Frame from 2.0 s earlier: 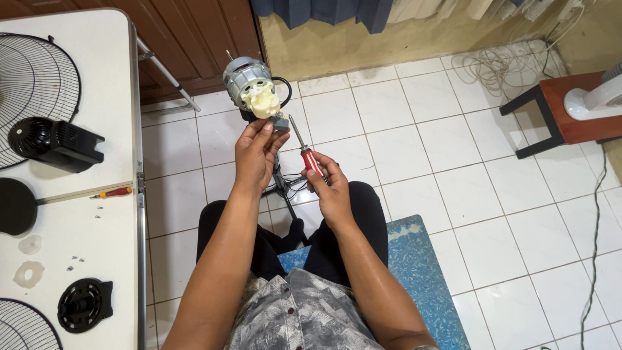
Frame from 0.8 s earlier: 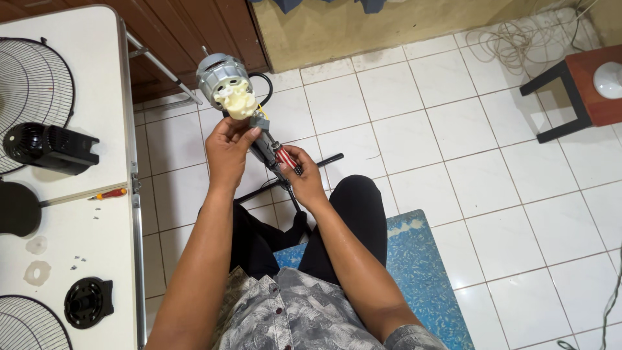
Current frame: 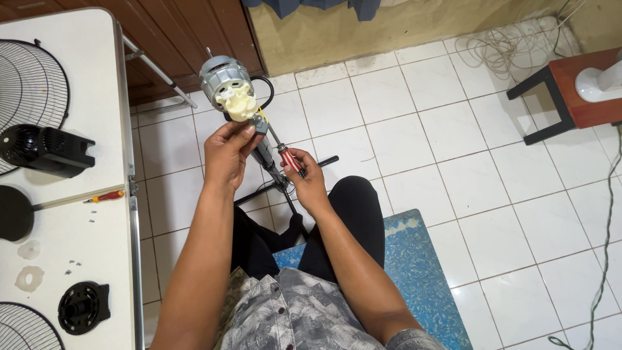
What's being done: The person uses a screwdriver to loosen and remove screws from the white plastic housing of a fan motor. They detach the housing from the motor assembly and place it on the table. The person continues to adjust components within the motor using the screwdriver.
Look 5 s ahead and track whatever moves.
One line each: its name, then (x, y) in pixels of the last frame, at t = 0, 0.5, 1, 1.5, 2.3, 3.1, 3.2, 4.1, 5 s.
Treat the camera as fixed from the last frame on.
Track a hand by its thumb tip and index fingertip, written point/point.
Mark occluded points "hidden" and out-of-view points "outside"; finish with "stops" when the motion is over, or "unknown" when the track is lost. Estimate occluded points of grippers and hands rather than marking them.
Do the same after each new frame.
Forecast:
red-handled screwdriver: (284, 152) (288, 131) (282, 124) (281, 126) (286, 120) (301, 111) (299, 126) (279, 150) (278, 153)
small gray capacitor with yellow wires: (259, 126) (261, 128) (264, 126) (263, 129) (267, 124) (275, 128) stops
left hand: (251, 128)/(250, 119) (257, 132)/(252, 124) (258, 133)/(254, 124) (253, 130)/(255, 121) (256, 125)/(259, 119) stops
right hand: (284, 166)/(287, 151) (273, 141)/(277, 135) (267, 134)/(270, 137) (266, 136)/(268, 137) (271, 129)/(272, 130) (293, 117)/(300, 111) (294, 133)/(299, 130) (275, 154)/(277, 154) (275, 156)/(275, 155)

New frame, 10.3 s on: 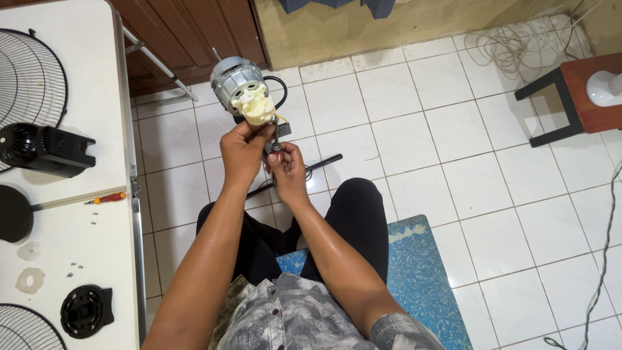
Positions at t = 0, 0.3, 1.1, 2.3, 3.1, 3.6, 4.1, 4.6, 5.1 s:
red-handled screwdriver: (277, 150) (278, 148) (281, 155) (277, 147) (276, 154) (280, 152) (280, 150) (290, 140) (293, 165)
left hand: (269, 129)/(270, 121) (264, 128)/(269, 120) (264, 130)/(268, 120) (269, 130)/(269, 118) (276, 130)/(273, 121) (273, 121)/(273, 118) (273, 120)/(275, 118) (273, 123)/(275, 121) (265, 155)/(269, 153)
right hand: (272, 154)/(275, 146) (272, 155)/(273, 146) (274, 159)/(276, 149) (274, 150)/(272, 147) (271, 165)/(275, 159) (282, 156)/(275, 155) (277, 156)/(278, 152) (284, 149)/(283, 141) (272, 169)/(274, 156)

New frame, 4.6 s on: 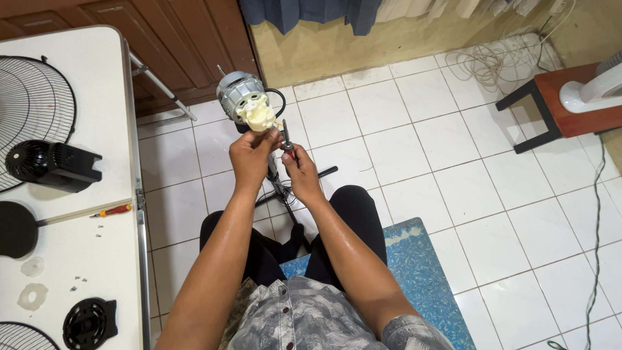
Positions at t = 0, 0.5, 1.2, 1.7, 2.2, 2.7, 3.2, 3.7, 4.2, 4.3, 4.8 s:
red-handled screwdriver: (289, 148) (293, 170) (287, 181) (288, 178) (285, 178) (278, 182) (278, 182) (274, 195) (273, 198) (274, 198) (278, 206)
small metal screw: hidden (273, 164) (263, 178) (269, 178) (267, 179) hidden hidden hidden (249, 177) (245, 175) (247, 183)
left hand: (274, 131)/(275, 129) (267, 160)/(270, 159) (256, 175)/(265, 179) (262, 177)/(268, 176) (260, 178)/(262, 176) (256, 174)/(258, 175) (252, 174)/(256, 174) (246, 174)/(251, 174) (240, 177)/(245, 175) (238, 177)/(242, 174) (237, 186)/(243, 183)
right hand: (284, 156)/(283, 149) (274, 173)/(275, 162) (266, 184)/(266, 176) (266, 182)/(267, 175) (266, 182)/(266, 178) (264, 189)/(264, 185) (262, 186)/(262, 181) (264, 198)/(265, 186) (270, 207)/(269, 184) (273, 209)/(270, 186) (276, 215)/(271, 192)

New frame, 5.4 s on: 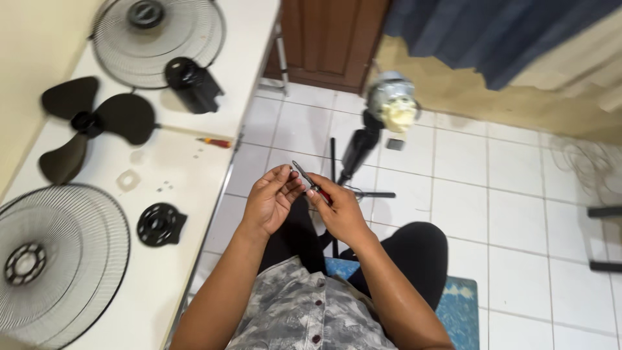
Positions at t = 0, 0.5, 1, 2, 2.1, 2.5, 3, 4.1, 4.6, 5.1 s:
red-handled screwdriver: (313, 186) (254, 184) (253, 182) (363, 166) (387, 167) (419, 137) (407, 113) (410, 120) (411, 117) (405, 112)
fan motor with white housing on stand: (394, 100) (394, 100) (394, 100) (394, 100) (394, 100) (395, 85) (395, 88) (396, 90) (396, 88) (395, 80)
left hand: (282, 168)/(288, 168) (216, 179)/(217, 180) (214, 164)/(212, 164) (279, 148)/(272, 135) (309, 141)/(302, 124) (388, 75)/(387, 52) (392, 85)/(391, 69) (391, 85)/(393, 68) (403, 97)/(394, 63) (402, 88)/(396, 57)
right hand: (307, 193)/(307, 173) (248, 191)/(245, 177) (250, 188)/(249, 177) (354, 169)/(354, 160) (376, 167)/(377, 161) (414, 137)/(409, 130) (379, 113)/(406, 106) (384, 122)/(411, 102) (388, 118)/(404, 101) (389, 117)/(398, 101)

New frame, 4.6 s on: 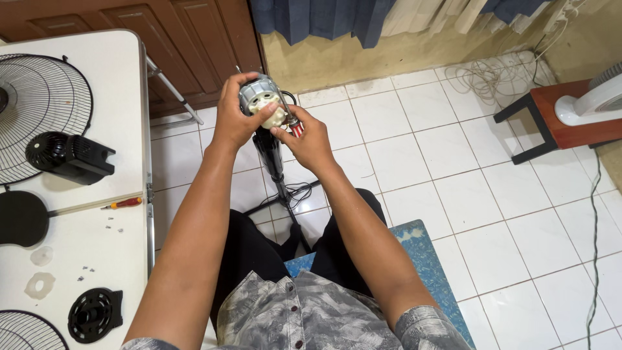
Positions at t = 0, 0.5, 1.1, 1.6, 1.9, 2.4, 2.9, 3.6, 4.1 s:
red-handled screwdriver: (293, 121) (288, 117) (295, 108) (318, 129) (310, 137) (319, 141) (321, 142) (315, 144) (315, 146)
fan motor with white housing on stand: (262, 101) (259, 94) (264, 85) (274, 77) (276, 80) (273, 86) (266, 93) (266, 98) (258, 96)
left hand: (275, 106)/(255, 77) (270, 98)/(255, 70) (276, 86)/(260, 63) (295, 74)/(258, 61) (297, 80)/(261, 65) (291, 92)/(262, 69) (278, 101)/(263, 69) (273, 109)/(264, 70) (267, 107)/(257, 67)
right hand: (271, 130)/(280, 108) (274, 127)/(278, 109) (277, 110)/(284, 87) (311, 142)/(314, 117) (308, 154)/(309, 123) (312, 154)/(315, 129) (313, 151)/(317, 132) (303, 149)/(305, 136) (303, 153)/(306, 137)

